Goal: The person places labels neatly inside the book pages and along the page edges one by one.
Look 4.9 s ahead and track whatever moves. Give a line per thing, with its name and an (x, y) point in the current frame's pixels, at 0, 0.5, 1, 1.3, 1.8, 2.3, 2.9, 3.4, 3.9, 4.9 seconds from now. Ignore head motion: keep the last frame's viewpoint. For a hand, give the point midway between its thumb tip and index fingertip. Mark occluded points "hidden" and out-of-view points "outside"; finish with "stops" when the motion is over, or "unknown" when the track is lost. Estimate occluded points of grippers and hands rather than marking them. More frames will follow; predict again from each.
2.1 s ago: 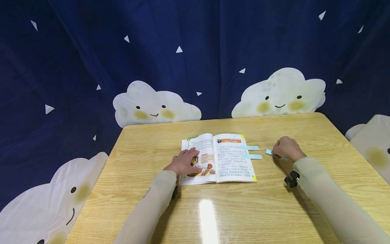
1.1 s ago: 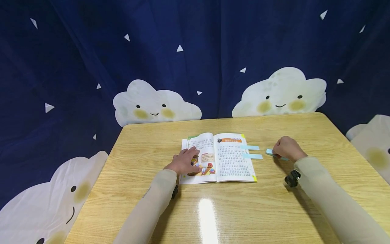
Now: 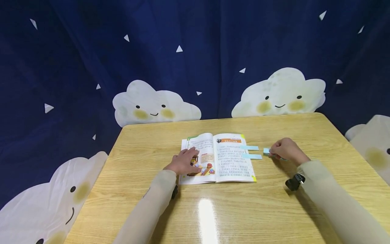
light blue sticky label: (268, 150) (249, 166) (248, 167) (248, 167) (247, 167) (246, 168) (248, 168) (250, 167) (246, 167) (246, 167)
right hand: (272, 153) (253, 165) (251, 167) (251, 168) (252, 167) (249, 171) (250, 170) (254, 166) (253, 165) (251, 176)

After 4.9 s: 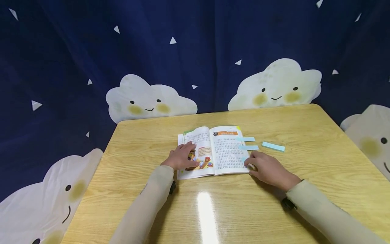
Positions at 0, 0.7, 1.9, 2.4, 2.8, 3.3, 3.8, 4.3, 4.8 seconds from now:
left hand: (199, 154) (199, 153) (196, 152) (194, 148) (190, 145) (191, 136) (205, 153) (210, 153) (209, 154)
right hand: (248, 170) (249, 164) (211, 153) (217, 143) (213, 146) (206, 154) (214, 155) (228, 163) (228, 164)

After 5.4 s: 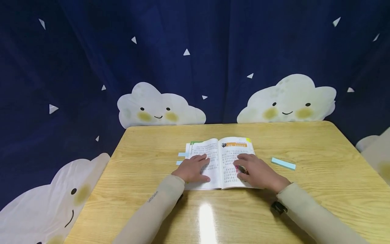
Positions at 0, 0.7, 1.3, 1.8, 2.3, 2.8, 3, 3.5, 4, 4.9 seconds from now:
right hand: (238, 170) (248, 171) (269, 161) (290, 157) (286, 163) stops

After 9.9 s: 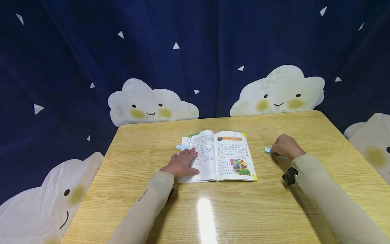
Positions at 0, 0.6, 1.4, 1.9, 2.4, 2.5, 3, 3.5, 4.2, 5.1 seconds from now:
light blue sticky label: (269, 150) (269, 150) (267, 150) (267, 150) (267, 150) (267, 150) (268, 150) (268, 150) (261, 146) (246, 145)
right hand: (277, 152) (277, 152) (276, 150) (276, 149) (276, 150) (276, 150) (276, 151) (275, 151) (263, 146) (248, 144)

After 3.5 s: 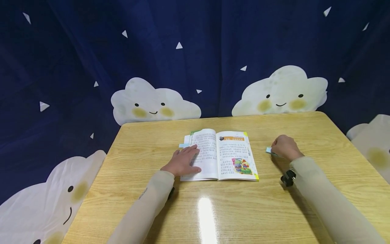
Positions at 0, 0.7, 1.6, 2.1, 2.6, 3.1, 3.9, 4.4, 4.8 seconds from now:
light blue sticky label: (269, 150) (263, 146) (247, 145) (246, 145) (246, 146) (246, 147) (248, 148) stops
right hand: (277, 151) (265, 146) (250, 144) (249, 144) (249, 147) stops

